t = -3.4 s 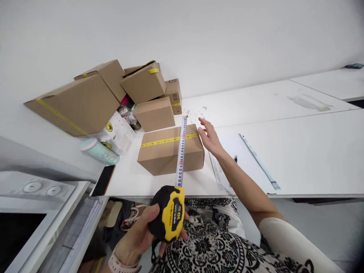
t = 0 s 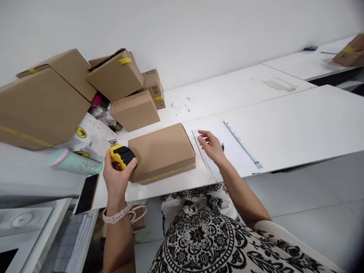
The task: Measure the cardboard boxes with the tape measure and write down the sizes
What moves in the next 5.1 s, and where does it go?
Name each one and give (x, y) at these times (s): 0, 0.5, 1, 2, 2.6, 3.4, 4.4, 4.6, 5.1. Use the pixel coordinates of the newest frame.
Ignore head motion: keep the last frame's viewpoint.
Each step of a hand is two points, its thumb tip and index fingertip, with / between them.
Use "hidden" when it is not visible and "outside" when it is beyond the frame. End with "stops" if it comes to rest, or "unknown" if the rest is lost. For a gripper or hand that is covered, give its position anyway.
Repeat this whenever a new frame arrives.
yellow and black tape measure: (122, 157) (139, 147) (135, 140) stops
black and clear pen: (223, 148) (221, 158) (235, 156) (224, 155) (221, 156) (222, 156) stops
left hand: (137, 157)/(117, 147) (152, 149)/(137, 138) (182, 162)/(180, 152) (209, 181)/(213, 168) stops
right hand: (198, 136)/(198, 133) (224, 153)/(222, 148) (226, 149)/(228, 154) (213, 158)/(219, 162) (211, 159)/(218, 162) (212, 158)/(218, 162) stops

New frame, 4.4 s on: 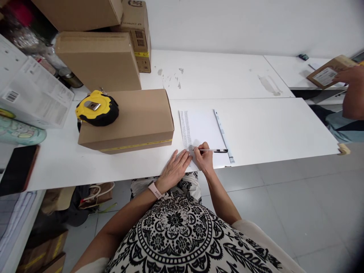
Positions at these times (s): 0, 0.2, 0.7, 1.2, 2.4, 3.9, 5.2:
yellow and black tape measure: (97, 108) (97, 108) (97, 108) (97, 108) (97, 108) (64, 130) (13, 155)
cardboard box with yellow tape stripe: (128, 121) (128, 121) (128, 121) (128, 121) (128, 121) (128, 121) (145, 142)
black and clear pen: (211, 150) (212, 150) (211, 150) (212, 150) (212, 150) (200, 152) (214, 144)
left hand: (185, 168)/(191, 157) (185, 168)/(191, 157) (184, 168)/(191, 156) (184, 168)/(192, 157) (184, 168)/(192, 157) (37, 145)/(51, 123) outside
right hand: (195, 147)/(199, 152) (195, 147)/(199, 152) (195, 147)/(200, 152) (196, 147)/(200, 152) (196, 147)/(201, 151) (200, 145)/(198, 137) (185, 123)/(189, 113)

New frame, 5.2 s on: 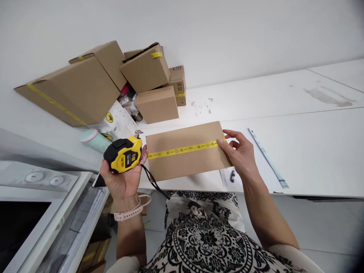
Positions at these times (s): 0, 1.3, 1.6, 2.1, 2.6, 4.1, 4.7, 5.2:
yellow and black tape measure: (123, 155) (140, 159) (161, 172) (167, 172) (133, 159) (126, 156) (105, 172) (145, 190)
cardboard box with yellow tape stripe: (188, 151) (193, 167) (197, 171) (197, 171) (197, 171) (197, 171) (177, 164) (176, 146)
left hand: (104, 156)/(118, 143) (133, 172)/(138, 149) (162, 185)/(159, 152) (159, 179)/(164, 151) (123, 153)/(133, 148) (120, 151)/(130, 150) (87, 167)/(100, 162) (136, 190)/(145, 182)
right hand: (218, 139)/(221, 131) (220, 145)/(220, 139) (215, 155)/(202, 151) (221, 147)/(221, 165) (219, 158)/(223, 174) (211, 160)/(204, 159) (197, 198)/(196, 171) (213, 146)/(213, 134)

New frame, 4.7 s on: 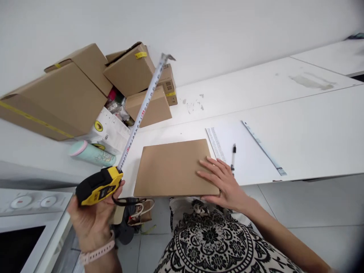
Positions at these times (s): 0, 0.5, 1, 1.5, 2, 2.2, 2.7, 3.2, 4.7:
yellow and black tape measure: (100, 187) (146, 200) (143, 208) (147, 219) (146, 214) (126, 195) (132, 163) (128, 171) (183, 242)
cardboard box with yellow tape stripe: (175, 168) (172, 149) (172, 149) (172, 149) (172, 149) (172, 149) (176, 150) (177, 145) (173, 146)
left hand: (77, 186)/(92, 178) (135, 202)/(144, 192) (132, 209)/(141, 195) (137, 228)/(142, 206) (138, 222)/(143, 202) (116, 200)/(121, 184) (117, 170)/(131, 153) (112, 179)/(125, 154) unknown
right hand: (200, 200)/(196, 173) (210, 145)/(208, 132) (204, 131)/(199, 121) (195, 127)/(198, 130) (197, 123)/(199, 129) (214, 125)/(205, 127) (206, 142)/(200, 136) (211, 139)/(211, 135) (199, 119)/(209, 122)

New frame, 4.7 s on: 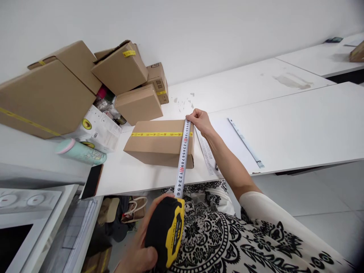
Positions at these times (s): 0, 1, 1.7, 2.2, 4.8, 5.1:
yellow and black tape measure: (166, 230) (166, 214) (170, 170) (171, 172) (179, 186) (177, 185)

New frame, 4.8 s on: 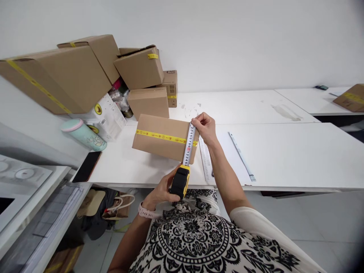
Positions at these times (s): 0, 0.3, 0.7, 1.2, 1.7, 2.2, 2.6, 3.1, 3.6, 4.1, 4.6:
yellow and black tape measure: (180, 182) (178, 180) (180, 172) (147, 155) (135, 132) (139, 134) (158, 136) (157, 123) (138, 127) (157, 121) (157, 120)
cardboard box with yellow tape stripe: (165, 139) (166, 137) (168, 131) (170, 131) (171, 129) (167, 128) (174, 124) (180, 124) (168, 126) (171, 128) (171, 128)
black and clear pen: (213, 174) (213, 174) (213, 174) (213, 174) (213, 174) (213, 174) (213, 174) (213, 174) (213, 174) (213, 174) (217, 162)
left hand: (179, 201)/(183, 166) (176, 197)/(182, 165) (177, 184)/(184, 162) (153, 167)/(141, 140) (132, 137)/(137, 125) (133, 143)/(139, 125) (152, 143)/(159, 125) (153, 129)/(159, 114) (135, 129)/(143, 120) (155, 129)/(161, 113) (210, 180)/(215, 170)
right hand: (190, 118)/(198, 125) (191, 117)/(199, 124) (195, 110)/(200, 121) (201, 124)/(201, 120) (184, 156)/(188, 141) (188, 143)/(194, 135) (188, 132)/(182, 132) (195, 136)/(201, 132) (183, 137)/(180, 130) (207, 139)/(204, 133) (216, 159)/(216, 156)

